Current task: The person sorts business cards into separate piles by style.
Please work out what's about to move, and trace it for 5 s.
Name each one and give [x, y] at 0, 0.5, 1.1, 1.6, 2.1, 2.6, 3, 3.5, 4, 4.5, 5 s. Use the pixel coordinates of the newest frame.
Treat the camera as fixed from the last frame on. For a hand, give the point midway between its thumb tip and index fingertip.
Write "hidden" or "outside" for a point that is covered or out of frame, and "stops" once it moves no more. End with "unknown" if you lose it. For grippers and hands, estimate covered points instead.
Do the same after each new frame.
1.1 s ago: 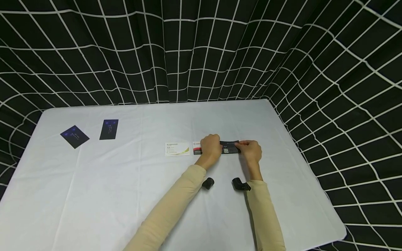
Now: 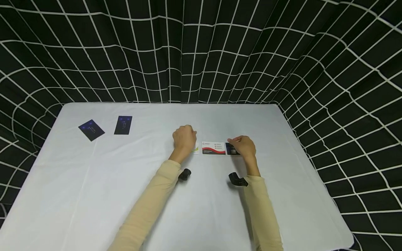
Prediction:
dark blue business card: [123, 125] [123, 125] [123, 123] [125, 123] [141, 122] [171, 126] [208, 134] [235, 145] stops
left hand: [198, 133] [142, 123] [124, 129] [126, 130] [136, 123] [166, 125] [202, 136] [230, 147] stops
right hand: [234, 141] [169, 126] [127, 120] [132, 119] [153, 117] [184, 125] [221, 133] [248, 145] stops

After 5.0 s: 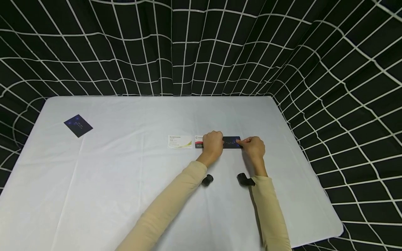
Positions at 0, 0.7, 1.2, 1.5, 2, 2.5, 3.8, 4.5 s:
dark blue business card: [78, 125] [78, 125] [78, 125] [78, 125] [83, 126] [78, 124] [120, 124] [171, 128]
left hand: [226, 140] [216, 136] [159, 121] [116, 112] [85, 117] [81, 117] [112, 121] [164, 127]
right hand: [243, 143] [241, 140] [201, 131] [158, 132] [96, 133] [90, 131] [134, 122] [186, 129]

